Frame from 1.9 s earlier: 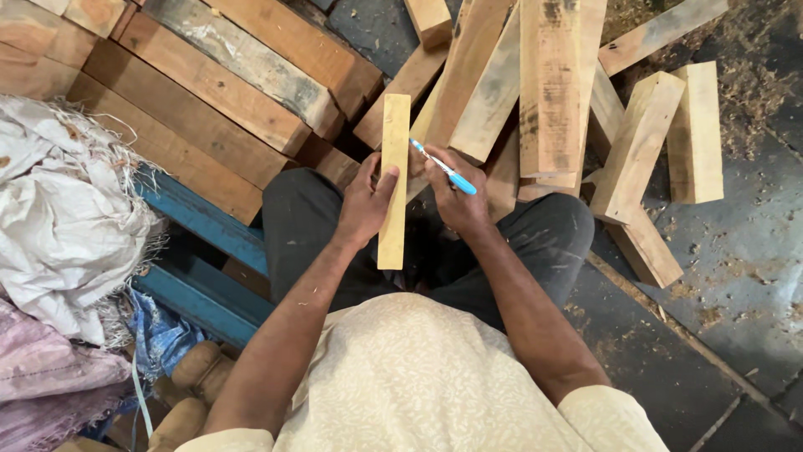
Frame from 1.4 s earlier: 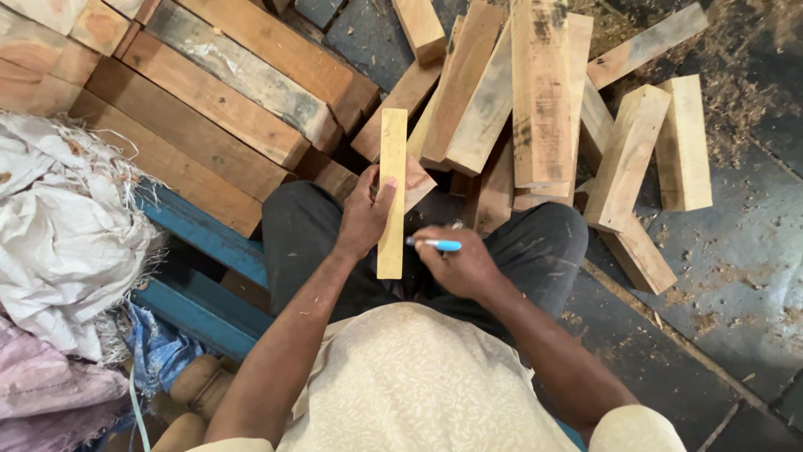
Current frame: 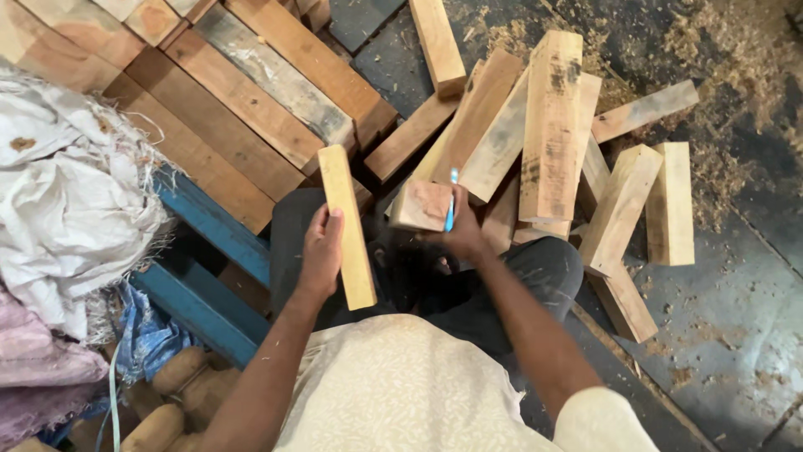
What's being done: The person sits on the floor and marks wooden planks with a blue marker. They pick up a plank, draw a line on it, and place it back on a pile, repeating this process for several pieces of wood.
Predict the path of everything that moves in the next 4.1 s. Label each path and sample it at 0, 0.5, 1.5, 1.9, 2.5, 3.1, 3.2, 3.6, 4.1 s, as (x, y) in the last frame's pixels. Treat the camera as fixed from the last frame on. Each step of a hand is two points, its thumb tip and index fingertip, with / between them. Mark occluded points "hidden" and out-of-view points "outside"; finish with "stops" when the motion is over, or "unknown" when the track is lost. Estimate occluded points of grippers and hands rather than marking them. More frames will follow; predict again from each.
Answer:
flat yellow wooden strip: (348, 227) (414, 210) (419, 206) (420, 204) (419, 203) (420, 207) (421, 206) (332, 178) (295, 218)
blue and white marker: (452, 201) (451, 221) (476, 202) (473, 198) (456, 233) (472, 173) (455, 222) (377, 258) (420, 190)
square wooden block with pinkish end: (422, 207) (436, 204) (446, 203) (445, 200) (445, 201) (443, 205) (444, 201) (416, 196) (458, 230)
left hand: (340, 210)/(349, 203) (415, 195)/(418, 188) (425, 193)/(424, 184) (426, 193)/(425, 185) (423, 192)/(420, 183) (424, 194)/(423, 185) (425, 193)/(423, 183) (328, 168)/(337, 159) (283, 199)/(296, 189)
right hand: (419, 238)/(442, 186) (412, 224)/(455, 208) (465, 194)/(463, 182) (460, 192)/(459, 180) (442, 231)/(442, 222) (455, 181)/(453, 181) (441, 228)/(438, 224) (381, 268)/(376, 254) (409, 216)/(417, 194)

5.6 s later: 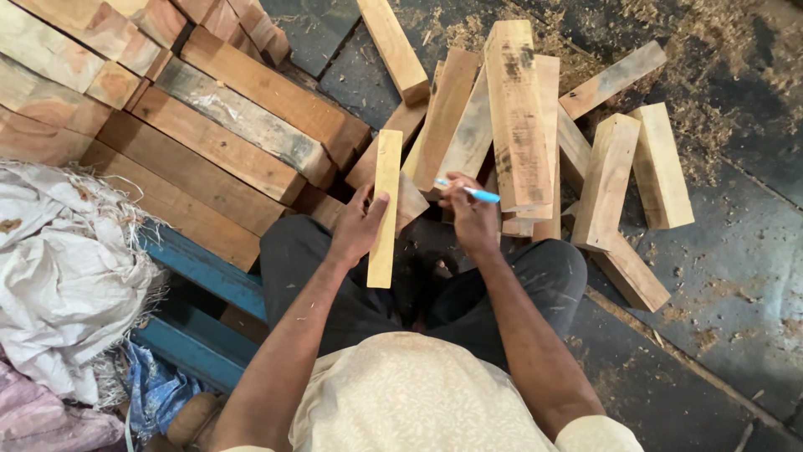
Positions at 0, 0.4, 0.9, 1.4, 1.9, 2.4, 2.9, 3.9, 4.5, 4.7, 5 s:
flat yellow wooden strip: (385, 208) (385, 207) (386, 203) (385, 201) (387, 204) (356, 203) (341, 219) (383, 211) (382, 209) stops
blue and white marker: (468, 191) (450, 193) (437, 186) (431, 185) (432, 241) (441, 168) (420, 192) (445, 182) (433, 183) stops
square wooden block with pinkish end: (408, 203) (411, 200) (409, 199) (405, 199) (410, 200) (395, 201) (389, 199) (406, 199) stops
left hand: (385, 197)/(382, 187) (386, 192)/(386, 185) (388, 190)/(386, 179) (386, 188)/(388, 180) (388, 191)/(385, 184) (351, 193)/(359, 187) (330, 205)/(342, 195) (382, 195)/(381, 186) (382, 194)/(382, 184) stops
right hand: (454, 183)/(447, 176) (438, 185)/(431, 175) (422, 182)/(419, 172) (416, 181)/(414, 171) (412, 240)/(410, 236) (420, 189)/(418, 152) (382, 228)/(413, 178) (430, 178)/(426, 169) (417, 180)/(416, 172) (416, 178)/(414, 170) (416, 173)/(414, 167)

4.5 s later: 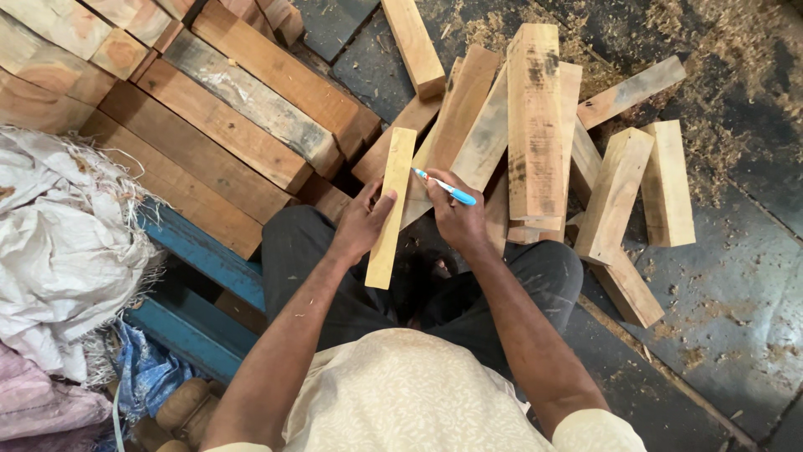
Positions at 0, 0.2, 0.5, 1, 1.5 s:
blue and white marker: (445, 187) (444, 185) (445, 181) (435, 220) (446, 163)
right hand: (430, 183)/(429, 174) (429, 181)/(428, 172) (430, 175)/(428, 168) (418, 221)/(417, 214) (429, 164)/(429, 182)

